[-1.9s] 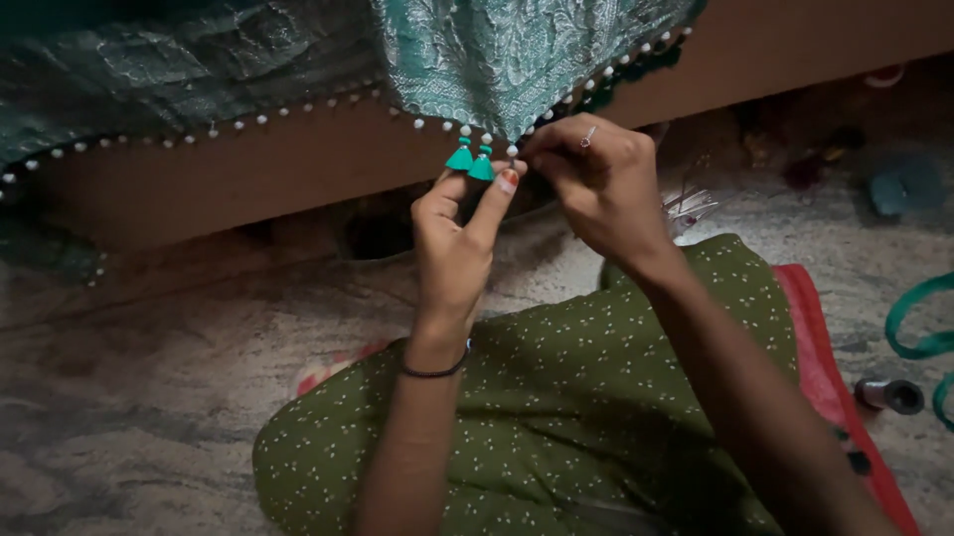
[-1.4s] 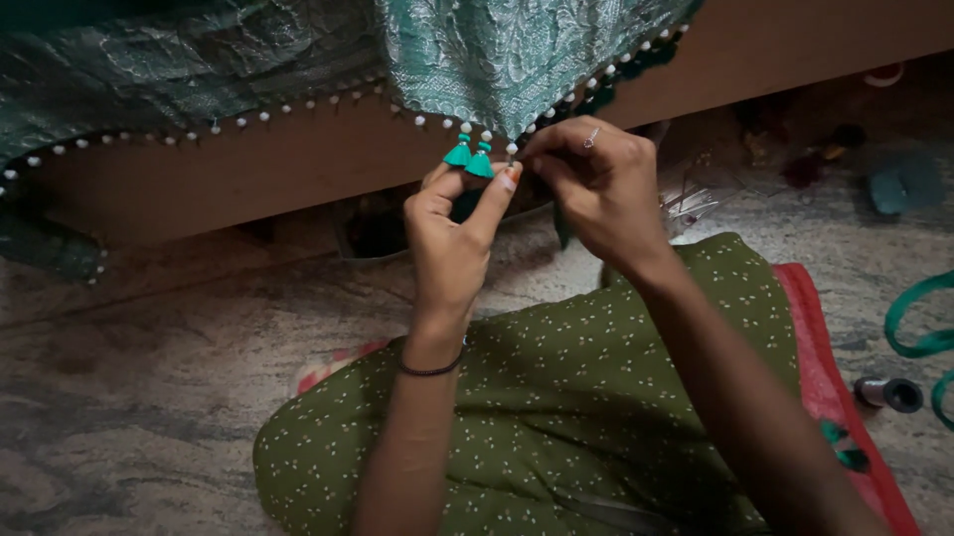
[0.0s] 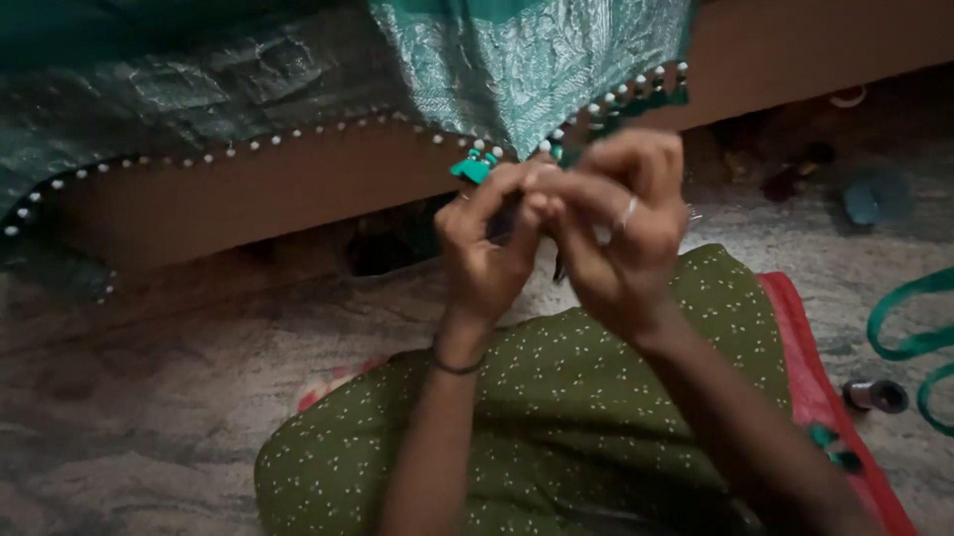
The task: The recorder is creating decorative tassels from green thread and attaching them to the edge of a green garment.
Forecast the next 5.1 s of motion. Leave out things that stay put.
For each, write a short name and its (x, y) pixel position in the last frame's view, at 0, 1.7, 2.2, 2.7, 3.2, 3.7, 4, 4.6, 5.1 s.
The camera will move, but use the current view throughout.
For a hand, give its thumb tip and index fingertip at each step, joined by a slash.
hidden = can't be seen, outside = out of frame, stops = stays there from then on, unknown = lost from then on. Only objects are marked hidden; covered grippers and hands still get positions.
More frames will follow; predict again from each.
green thread bundle: (559, 268) (532, 155) (533, 179) (614, 285) (545, 323) (539, 308) (536, 245) (571, 286) (547, 232)
left hand: (539, 191)/(538, 160) (521, 189)/(550, 185) (498, 199)/(548, 186) (512, 207)/(498, 181) (511, 233)/(491, 239) (514, 233)/(500, 250) (527, 241)/(510, 261) (504, 240)/(494, 219) (531, 224)/(534, 221)

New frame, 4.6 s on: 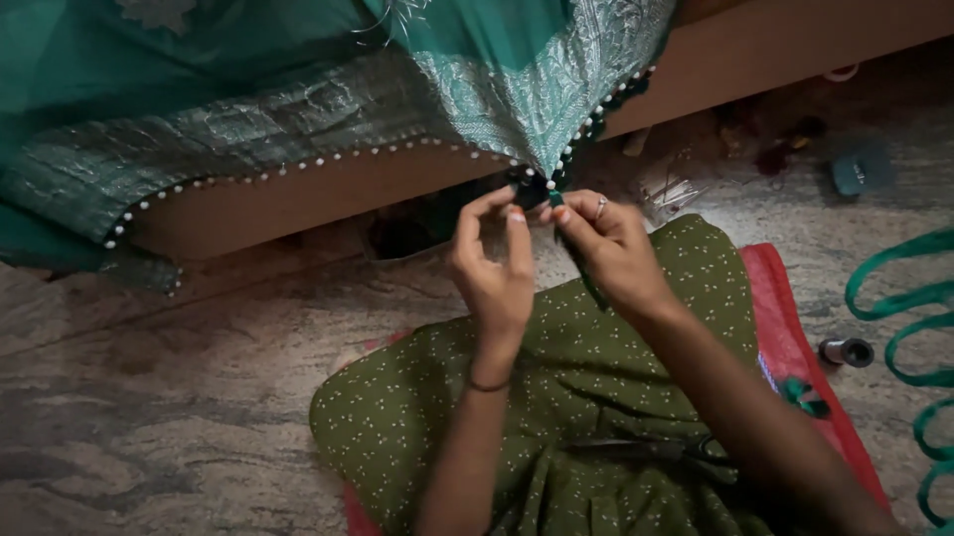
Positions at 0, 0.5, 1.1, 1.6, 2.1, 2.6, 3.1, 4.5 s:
green thread bundle: (574, 253) (552, 207) (560, 223) (582, 234) (589, 229) (555, 241) (542, 211) (573, 218)
left hand: (515, 213)/(506, 195) (537, 199)/(540, 197) (532, 187)/(536, 185) (534, 178)/(560, 176) (543, 181)/(556, 175) (542, 201)/(559, 191) (541, 213)/(538, 202) (538, 185)/(556, 178)
right hand: (558, 213)/(542, 218) (556, 221)/(540, 225) (565, 219)/(554, 229) (593, 218)/(567, 239) (616, 270)/(593, 276) (577, 282)/(568, 286) (547, 193)/(533, 197) (590, 247)/(593, 213)

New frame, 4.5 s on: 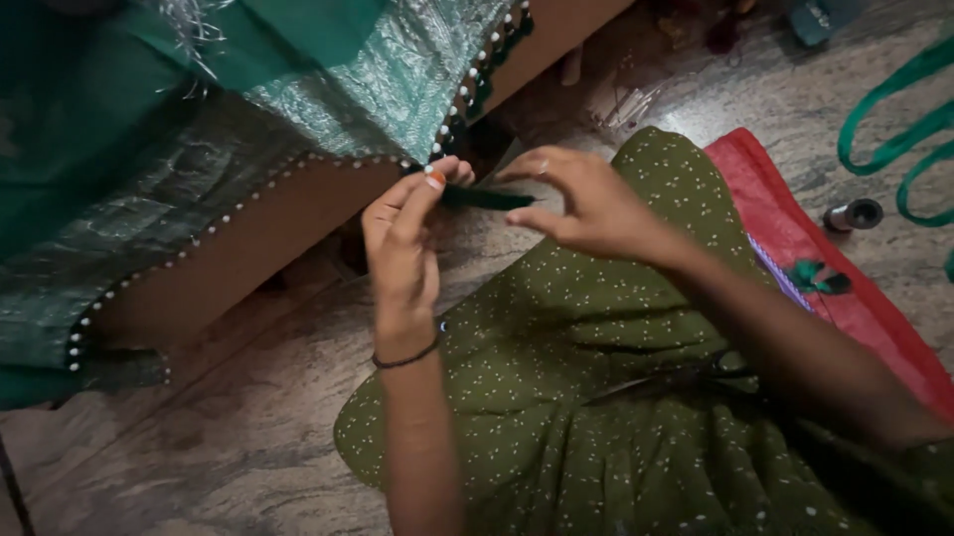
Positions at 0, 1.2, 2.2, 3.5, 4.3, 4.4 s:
green thread bundle: (483, 199) (460, 217) (468, 229) (479, 181) (486, 211) (486, 209)
purple comb: (780, 277) (697, 238) (618, 288) (618, 288) (636, 280) (638, 274)
left hand: (433, 180)/(452, 165) (429, 178)/(455, 168) (432, 180)/(454, 156) (464, 193)/(462, 171) (453, 188)/(474, 175) (452, 187)/(472, 172)
right hand: (516, 221)/(511, 184) (694, 236)/(684, 225) (456, 188)/(456, 173) (490, 196)/(478, 202) (620, 280)/(623, 275) (621, 277)/(623, 277)

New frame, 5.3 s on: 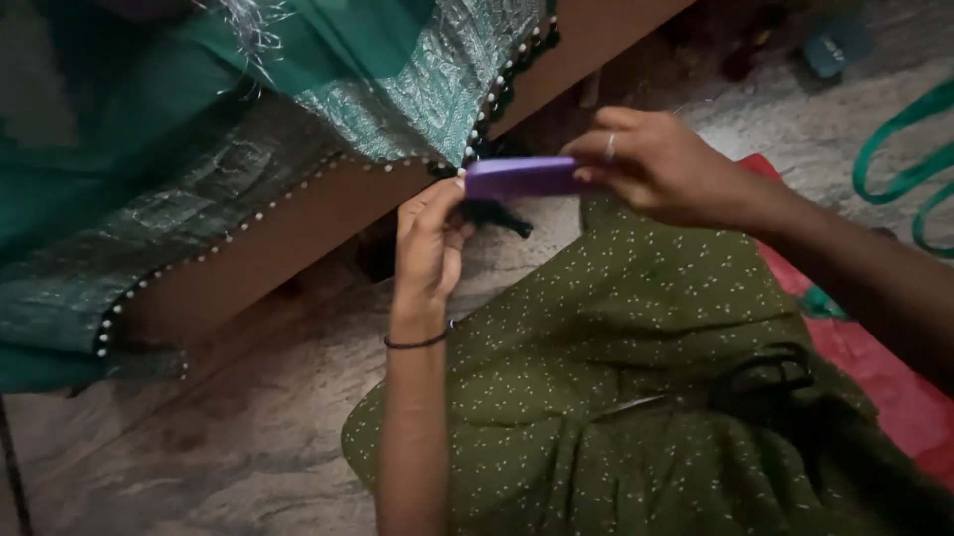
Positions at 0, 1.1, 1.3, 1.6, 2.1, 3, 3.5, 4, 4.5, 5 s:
green thread bundle: (495, 216) (504, 224) (483, 215) (485, 207) (496, 212) (494, 215) (508, 236) (509, 221) (505, 244) (500, 225)
purple comb: (574, 174) (586, 123) (595, 187) (618, 200) (627, 165) (628, 183) (601, 318) stops
left hand: (457, 186)/(479, 180) (462, 182)/(481, 173) (455, 180)/(475, 170) (461, 178)/(474, 165) (470, 176)/(476, 158) (470, 184)/(484, 170) (485, 195)/(492, 182) (469, 223)/(462, 208) (480, 205)/(493, 198) (486, 198)/(490, 191)
right hand: (587, 174)/(568, 167) (565, 151)/(530, 150) (589, 200)/(554, 206) (575, 178)/(547, 169) (566, 168)/(541, 177) (578, 186)/(549, 192) (609, 258)/(583, 218) (489, 200)/(478, 209) (497, 222)/(486, 229) (509, 132)/(487, 118)

